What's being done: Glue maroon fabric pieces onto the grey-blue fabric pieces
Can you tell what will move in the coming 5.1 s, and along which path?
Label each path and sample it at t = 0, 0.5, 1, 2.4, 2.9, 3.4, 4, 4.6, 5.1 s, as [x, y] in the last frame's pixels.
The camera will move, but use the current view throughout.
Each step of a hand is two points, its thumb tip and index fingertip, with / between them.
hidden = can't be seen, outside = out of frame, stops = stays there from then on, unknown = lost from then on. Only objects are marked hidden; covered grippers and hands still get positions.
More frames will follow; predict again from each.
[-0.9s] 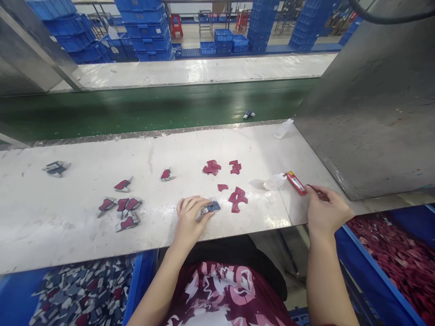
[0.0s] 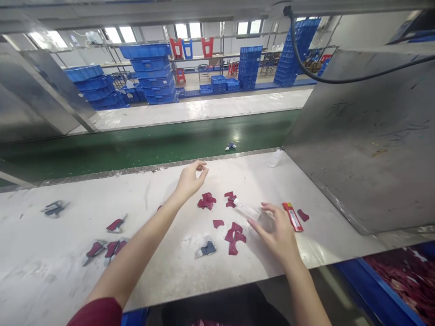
clear plastic glue bottle: [251, 214] [264, 208] [273, 215] [243, 258] [241, 257] [246, 261] [233, 267] [234, 265] [229, 264]
grey-blue fabric piece: [230, 147] [225, 145] [213, 178] [203, 233] stops
left hand: [206, 169]/[207, 165] [227, 147]/[223, 143] [209, 173]/[214, 180] [211, 257]/[211, 249] stops
right hand: [252, 219]/[259, 209] [256, 208]/[262, 200] [263, 214]/[273, 207] [232, 254]/[235, 245] [231, 252]/[233, 245] [238, 254]/[239, 249] [227, 260]/[228, 255] [229, 257]/[230, 252] [223, 258]/[226, 252]

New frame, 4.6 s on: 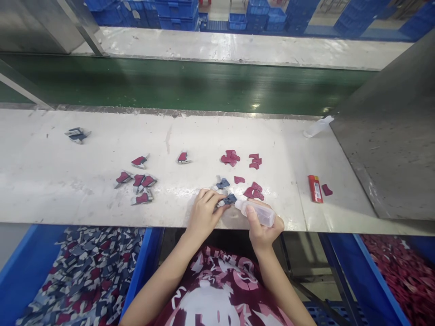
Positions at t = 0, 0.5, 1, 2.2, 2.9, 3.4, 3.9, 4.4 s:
clear plastic glue bottle: [258, 213] [254, 211] [298, 190] stops
maroon fabric piece: [258, 196] [258, 196] [258, 196] [257, 195] [231, 205] [232, 203] [235, 208] [234, 209]
left hand: [229, 205]/[229, 198] [228, 205]/[228, 199] [227, 203]/[227, 197] [224, 203]/[223, 194] [227, 209]/[224, 194] [231, 209]/[226, 195] [234, 212]/[233, 200] [234, 212]/[234, 201]
right hand: [248, 207]/[249, 203] [243, 206]/[245, 202] [285, 190]/[312, 194] [257, 199]/[253, 193] [236, 202]/[235, 202] [236, 206]/[235, 207] [240, 205]/[233, 197] [241, 203]/[234, 197]

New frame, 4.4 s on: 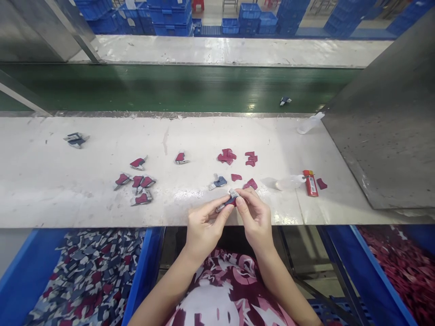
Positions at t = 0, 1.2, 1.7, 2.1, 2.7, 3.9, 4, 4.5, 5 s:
grey-blue fabric piece: [230, 198] [232, 219] [234, 220] [231, 214] [228, 205] [225, 197] [222, 197] [159, 184] [160, 181]
maroon fabric piece: [231, 204] [233, 213] [238, 216] [237, 216] [233, 210] [227, 203] [225, 203] [159, 182] [159, 179]
left hand: [231, 207]/[231, 196] [230, 215]/[236, 218] [234, 216]/[241, 219] [235, 217]/[239, 215] [230, 210]/[232, 200] [228, 202]/[226, 191] [225, 199]/[227, 192] [154, 177]/[155, 173] [195, 122]/[194, 116]
right hand: [237, 198]/[230, 192] [233, 219]/[230, 213] [237, 216]/[244, 222] [241, 217]/[238, 227] [239, 208]/[230, 212] [233, 204]/[230, 210] [230, 205]/[227, 209] [263, 195]/[267, 189] [283, 192]/[288, 189]

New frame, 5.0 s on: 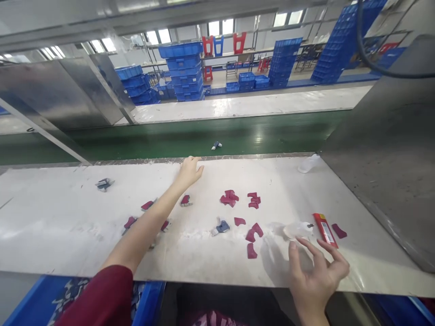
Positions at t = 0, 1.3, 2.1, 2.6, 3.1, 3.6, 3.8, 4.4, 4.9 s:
clear plastic glue bottle: [296, 231] [307, 232] [262, 267] [257, 262] [263, 266] [264, 271] [263, 271] [264, 269] [252, 267]
grey-blue fabric piece: [217, 146] [230, 250] [229, 246] stops
left hand: [202, 166]/[202, 161] [224, 253]/[230, 249] [229, 252]/[228, 245] stops
right hand: [292, 242]/[299, 239] [279, 236]/[289, 222] [250, 264]/[257, 254] [250, 259]/[254, 251] [255, 258]/[258, 253] [258, 263]/[258, 257] [256, 264]/[257, 258] [257, 264]/[258, 258] [247, 261]/[247, 254]

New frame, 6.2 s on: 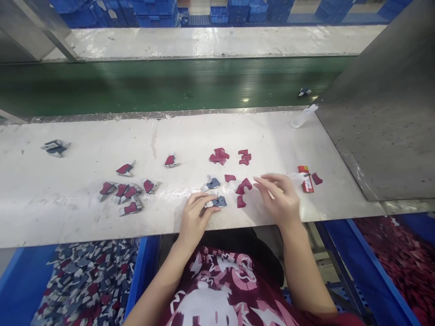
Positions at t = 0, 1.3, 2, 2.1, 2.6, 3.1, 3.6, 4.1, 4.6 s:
grey-blue fabric piece: [217, 202] [219, 200] [220, 198] [221, 198] [226, 202] [224, 200] [225, 200] [226, 216] [225, 218]
maroon fabric piece: [247, 183] [221, 205] [224, 202] [224, 202] [228, 209] [226, 209] [226, 207] [227, 214] [228, 216]
left hand: [216, 205]/[218, 200] [214, 209]/[214, 195] [219, 207]/[216, 195] [219, 207]/[216, 194] [226, 214]/[225, 200] [224, 210]/[221, 196] [223, 210]/[223, 199] [225, 217]/[227, 211] [221, 219]/[227, 216]
right hand: [260, 185]/[255, 180] [223, 207]/[229, 205] [226, 206]/[227, 210] [227, 207]/[227, 209] [232, 203]/[225, 199] [231, 207]/[224, 196] [230, 205]/[225, 198] [223, 227]/[226, 215] [224, 223]/[230, 213]

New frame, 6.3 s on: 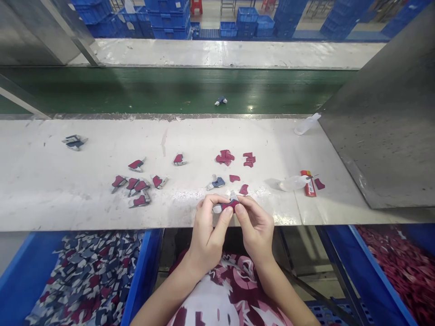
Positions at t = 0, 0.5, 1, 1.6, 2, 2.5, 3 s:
clear plastic glue bottle: [294, 183] [294, 183] [294, 183] [294, 183] [294, 181] [305, 183] [312, 221]
grey-blue fabric piece: [227, 206] [226, 204] [209, 202] [146, 184] stops
maroon fabric piece: [230, 206] [230, 202] [211, 203] [145, 182] stops
grey-blue fabric piece: [221, 101] [221, 101] [221, 101] [221, 101] [200, 93] [212, 91] [233, 200]
left hand: [227, 208]/[228, 203] [228, 207]/[227, 201] [215, 204]/[212, 205] [163, 137]/[163, 133] [197, 107]/[190, 100] [196, 104]/[195, 98] [219, 207]/[228, 201]
right hand: [236, 205]/[231, 199] [237, 202]/[228, 198] [217, 198]/[218, 200] [294, 190]/[304, 186] [276, 187]/[279, 180] [280, 188]/[288, 179] [286, 212]/[310, 210]

